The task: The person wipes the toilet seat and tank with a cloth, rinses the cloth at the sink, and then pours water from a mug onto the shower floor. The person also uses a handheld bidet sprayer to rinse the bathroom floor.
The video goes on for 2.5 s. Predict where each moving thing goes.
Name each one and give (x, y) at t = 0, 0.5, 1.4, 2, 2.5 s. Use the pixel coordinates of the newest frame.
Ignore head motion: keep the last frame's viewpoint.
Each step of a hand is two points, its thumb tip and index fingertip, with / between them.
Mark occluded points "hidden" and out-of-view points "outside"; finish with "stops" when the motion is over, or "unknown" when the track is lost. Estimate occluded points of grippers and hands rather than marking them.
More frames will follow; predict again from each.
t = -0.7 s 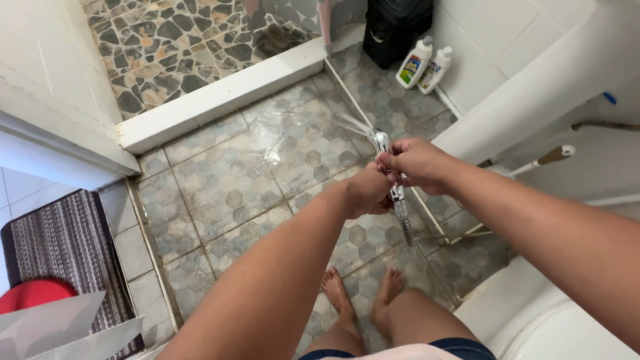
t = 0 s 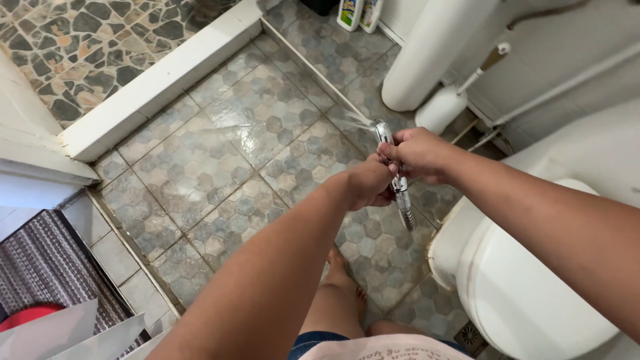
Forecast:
chrome handheld bidet sprayer: (393, 164) (433, 231) (421, 248) (328, 251) (289, 275)
left hand: (398, 162)/(394, 167) (439, 229)/(436, 231) (425, 244)/(421, 245) (334, 256)/(325, 239) (297, 283)/(286, 261)
right hand: (375, 144)/(380, 152) (418, 209)/(420, 214) (405, 227)/(410, 235) (304, 238)/(313, 244) (269, 270)/(275, 273)

